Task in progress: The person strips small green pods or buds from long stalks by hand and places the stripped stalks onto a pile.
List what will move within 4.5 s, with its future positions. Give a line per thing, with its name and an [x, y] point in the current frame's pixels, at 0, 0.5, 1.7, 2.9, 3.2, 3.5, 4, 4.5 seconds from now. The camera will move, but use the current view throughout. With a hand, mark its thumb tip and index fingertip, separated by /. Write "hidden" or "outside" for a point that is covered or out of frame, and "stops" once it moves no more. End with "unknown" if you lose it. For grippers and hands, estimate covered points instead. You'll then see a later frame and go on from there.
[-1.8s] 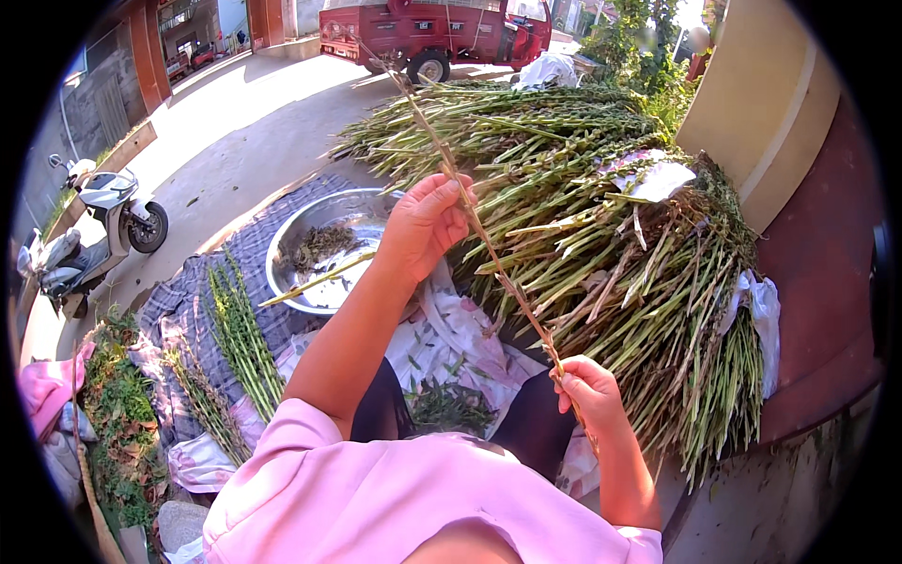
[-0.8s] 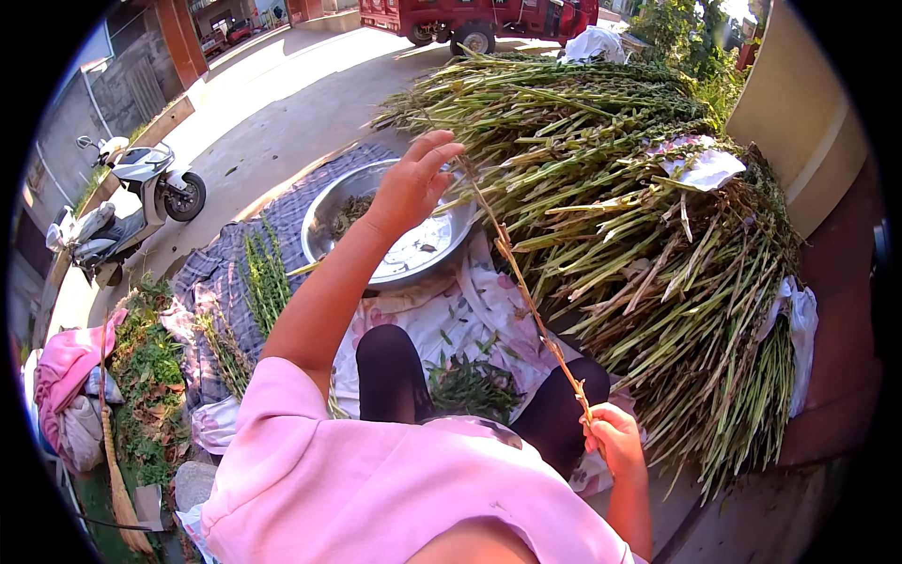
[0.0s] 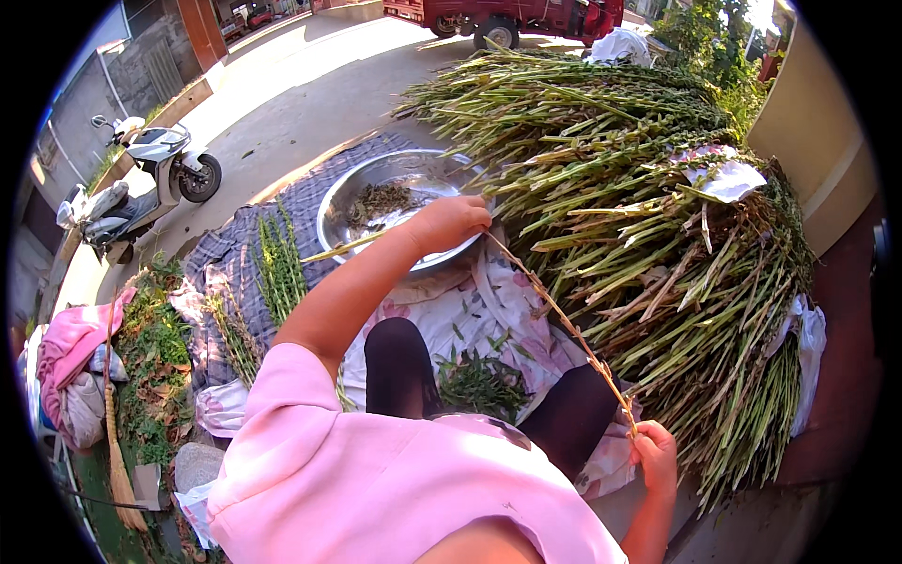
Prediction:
dry brown sesame stalk: [558, 313] [576, 339] [303, 233] [256, 372] hidden hidden hidden hidden
left hand: [483, 230]/[485, 227] [495, 266]/[500, 264] [371, 346]/[382, 330] [268, 383]/[267, 383] [254, 261]/[254, 253] [362, 156]/[365, 147] [494, 87]/[492, 74] [503, 54]/[500, 48]
right hand: [637, 438]/[631, 436] [655, 448]/[649, 446] [306, 237]/[299, 237] [468, 343]/[473, 328] [565, 363]/[571, 346] [581, 372]/[592, 358] stops

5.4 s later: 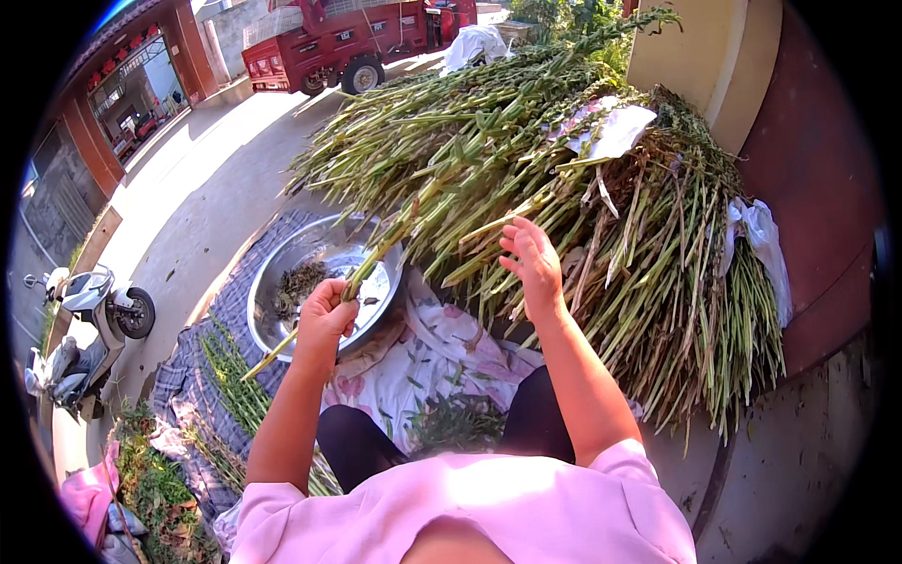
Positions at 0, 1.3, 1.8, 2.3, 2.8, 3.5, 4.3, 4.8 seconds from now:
green sesame stalk with pods: [440, 180] [474, 197] [454, 319] [466, 378] [458, 369] [440, 362] [479, 340] [467, 358]
left hand: [358, 301]/[356, 290] [461, 333]/[457, 333] [392, 308]/[391, 297] [398, 323]/[404, 328] [452, 353]/[458, 360] [367, 299]/[354, 286] [397, 305]/[387, 295] [387, 281]/[387, 275]
right hand: [528, 235]/[520, 225] [430, 132]/[449, 143] [573, 411]/[577, 393] [587, 456]/[591, 437] [554, 432]/[548, 408] [540, 451]/[536, 435] [572, 456]/[565, 444] [569, 463]/[560, 451]

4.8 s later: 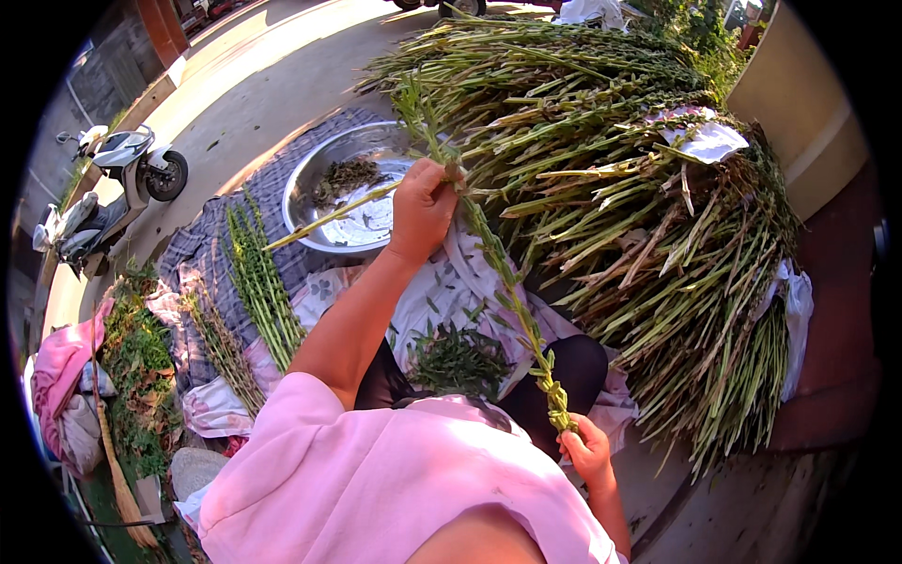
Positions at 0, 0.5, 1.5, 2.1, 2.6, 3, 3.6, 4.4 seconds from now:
green sesame stalk with pods: [510, 289] [545, 278] [511, 285] [525, 311] [547, 329] [670, 245] [772, 43] [245, 264]
leafy green stalk tip: hidden hidden [410, 96] [379, 132] [385, 192] hidden hidden hidden
left hand: [454, 184]/[457, 178] [475, 287]/[481, 269] [424, 139]/[440, 117] [412, 180]/[415, 174] [364, 154]/[365, 164] [490, 346]/[503, 307] [544, 345]/[537, 264] [283, 381]/[282, 377]
right hand: [566, 434]/[561, 419] [573, 436]/[558, 424] [572, 444]/[557, 434] [590, 441]/[576, 431] [607, 443]/[593, 435] [675, 355]/[657, 341] unknown

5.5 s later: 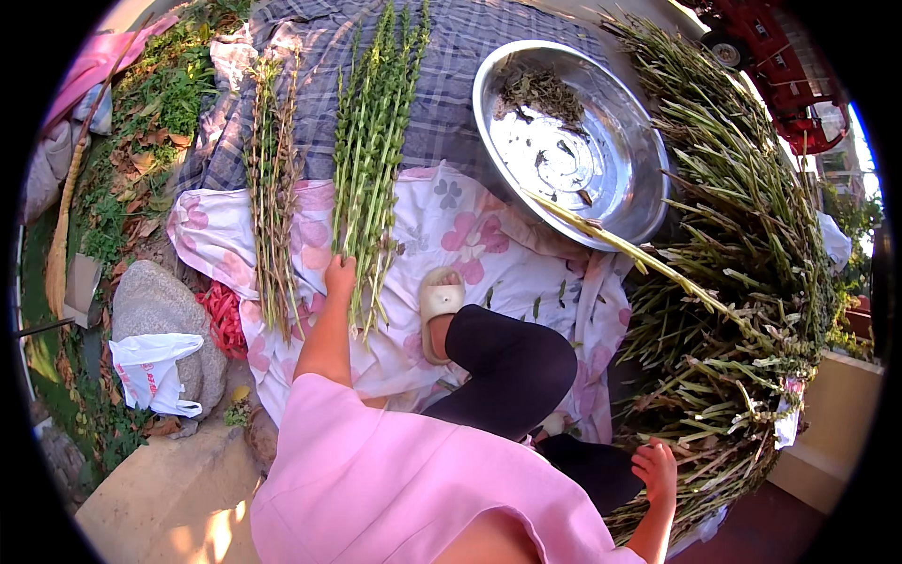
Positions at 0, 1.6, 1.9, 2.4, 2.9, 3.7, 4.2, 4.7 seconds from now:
yellow-green sesame stalk with pods: hidden hidden hidden [835, 337] [857, 367] [843, 398] [765, 415] [728, 425]
dark green sesame stalk with pods: hidden hidden hidden [836, 341] [857, 371] [845, 401] [772, 416] [737, 423]
left hand: [351, 256]/[351, 263] [800, 257]/[797, 244] [798, 271]/[798, 250] [836, 284]/[839, 277] [872, 311]/[874, 303] [853, 366]/[869, 349] [709, 424]/[748, 426] [622, 422]/[672, 425]
right hand: [659, 445]/[652, 439] [615, 473]/[630, 467] [615, 474]/[631, 469] [617, 474]/[633, 468] [620, 476]/[632, 471] [805, 413]/[797, 386] [769, 404]/[769, 395] [756, 444]/[743, 401]

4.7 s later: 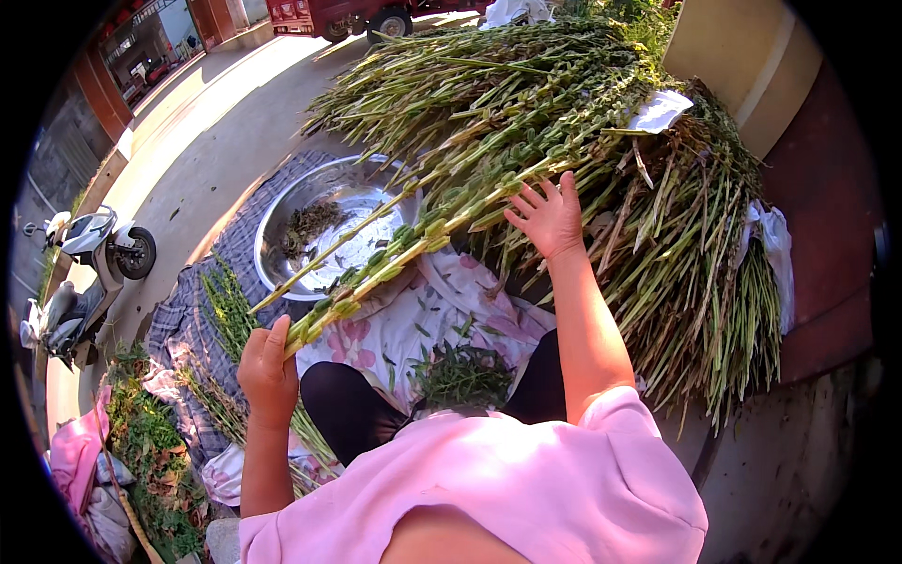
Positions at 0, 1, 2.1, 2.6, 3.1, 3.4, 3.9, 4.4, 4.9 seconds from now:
yellow-green sesame stalk with pods: [440, 231] [328, 115] [346, 99] [342, 121] [409, 202] [423, 279] [398, 322] [399, 322] [428, 333]
dark green sesame stalk with pods: [447, 219] [354, 104] [372, 88] [365, 109] [405, 194] [432, 262] [416, 296] [443, 279] [476, 253]
left hand: [284, 344]/[286, 319] [364, 288]/[365, 274] [449, 304]/[451, 273] [415, 286]/[425, 270] [298, 208]/[319, 204] [345, 238]/[351, 229] [353, 274]/[356, 257] [362, 274]/[369, 260] [373, 283]/[377, 276]
right hand: [563, 173]/[534, 179] [347, 16]/outside [341, 88]/[339, 74] [385, 125]/[373, 100] [534, 240]/[495, 208] [569, 323]/[532, 288] [493, 387]/[497, 340] [498, 336]/[493, 332] [532, 344]/[538, 332]

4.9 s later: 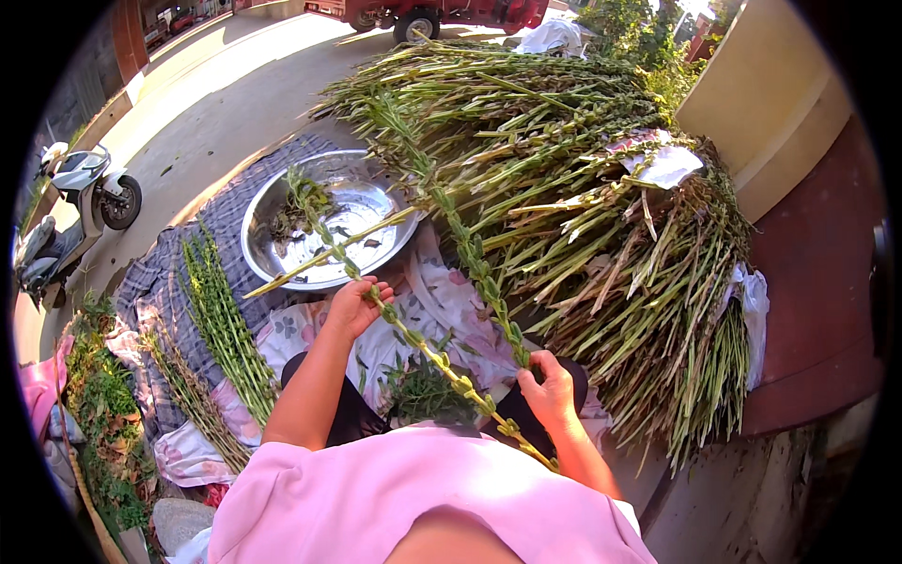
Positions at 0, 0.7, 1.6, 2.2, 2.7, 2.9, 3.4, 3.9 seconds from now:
dark green sesame stalk with pods: [482, 275] [471, 306] [479, 313] [465, 308] [455, 318] [452, 324] stops
left hand: [369, 284]/[374, 278] [418, 230]/[414, 197] [399, 352]/[395, 345] [399, 260]/[378, 229] [396, 263]/[396, 261] [398, 284]/[404, 285] [403, 339]/[400, 319] [419, 282]/[418, 276]
right hand: [522, 372]/[529, 361] [512, 390]/[520, 376] [536, 402]/[540, 388] [538, 412]/[535, 401] [537, 415]/[537, 402] [537, 413]/[537, 398] [556, 400]/[552, 384] [553, 402]/[550, 386]

